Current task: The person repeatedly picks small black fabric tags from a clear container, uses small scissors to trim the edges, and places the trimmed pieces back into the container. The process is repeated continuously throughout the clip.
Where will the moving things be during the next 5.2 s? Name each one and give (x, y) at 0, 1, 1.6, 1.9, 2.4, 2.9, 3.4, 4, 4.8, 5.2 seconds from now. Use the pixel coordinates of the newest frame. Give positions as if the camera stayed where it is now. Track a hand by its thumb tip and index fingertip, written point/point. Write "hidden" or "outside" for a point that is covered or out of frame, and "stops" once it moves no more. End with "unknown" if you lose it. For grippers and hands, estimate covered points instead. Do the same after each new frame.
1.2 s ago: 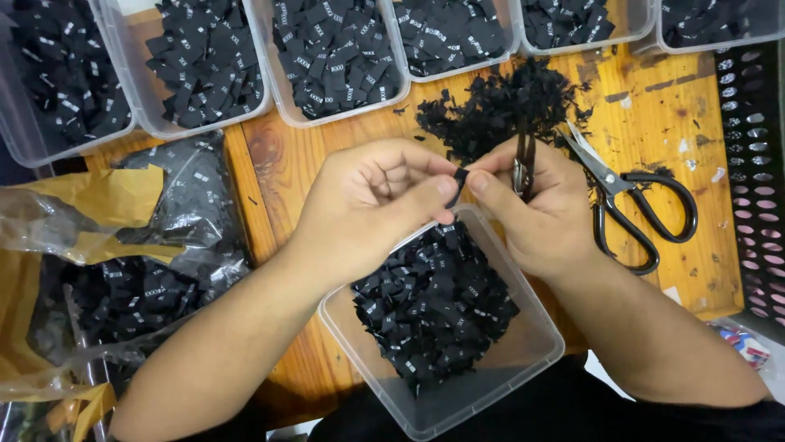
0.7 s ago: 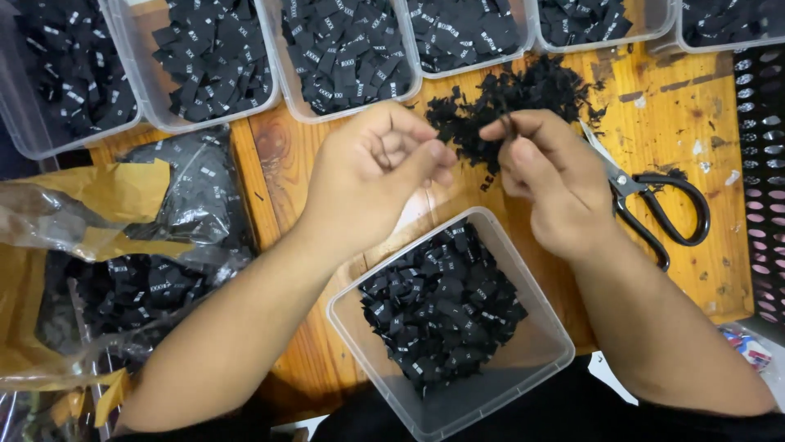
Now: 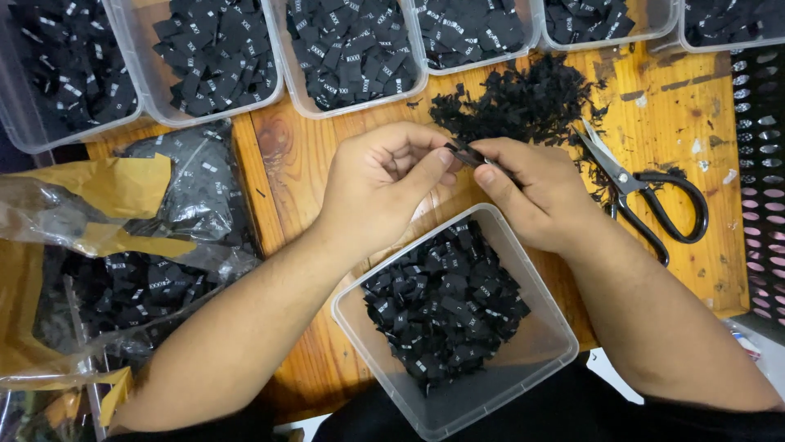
small black fabric size tag: (455, 152) (457, 158) (456, 160) (456, 160) (458, 164) (457, 163) (456, 162) (450, 153) (457, 144) (464, 173)
small black thread snips: (478, 160) (481, 166) (483, 170) (483, 170) (485, 173) (484, 172) (484, 172) (496, 155) stops
left hand: (449, 156)/(454, 153) (453, 163)/(457, 164) (450, 164)/(454, 170) (452, 162)/(456, 171) (455, 166)/(459, 168) (460, 169)/(460, 166) (454, 166)/(458, 168) (445, 162)/(455, 143) (454, 156)/(457, 107) (465, 171)/(469, 158)
right hand: (481, 173)/(467, 155) (479, 176)/(459, 162) (476, 179)/(456, 168) (477, 180)/(460, 167) (479, 180)/(456, 177) (479, 180)/(456, 178) (476, 177)/(457, 171) (493, 154)/(474, 158) (463, 163)/(464, 165) (471, 172)/(476, 179)

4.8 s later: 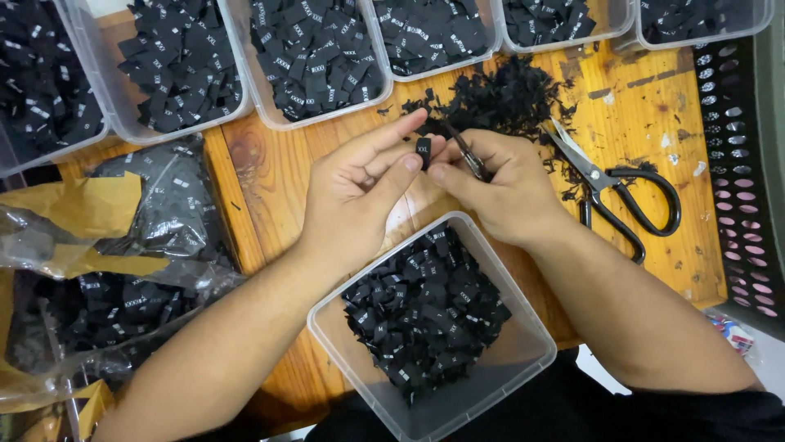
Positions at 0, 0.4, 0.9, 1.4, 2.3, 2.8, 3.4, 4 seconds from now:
small black fabric size tag: (423, 151) (434, 178) (437, 170) (431, 164) (428, 163) (426, 164) (423, 163) (418, 155)
small black thread snips: (469, 155) (468, 156) (483, 153) (478, 166) (450, 169) (446, 170) (442, 168) (464, 149)
left hand: (421, 163)/(421, 114) (434, 177)/(435, 164) (435, 183)/(424, 174) (428, 175)/(429, 162) (422, 173)/(421, 163) (420, 172)/(420, 164) (422, 173)/(420, 171) (415, 171)/(422, 137)
right hand: (434, 168)/(436, 170) (444, 176)/(448, 184) (453, 170)/(452, 170) (446, 172)/(446, 169) (447, 180)/(440, 185) (444, 180)/(438, 189) (443, 176)/(454, 194) (473, 148)/(459, 179)

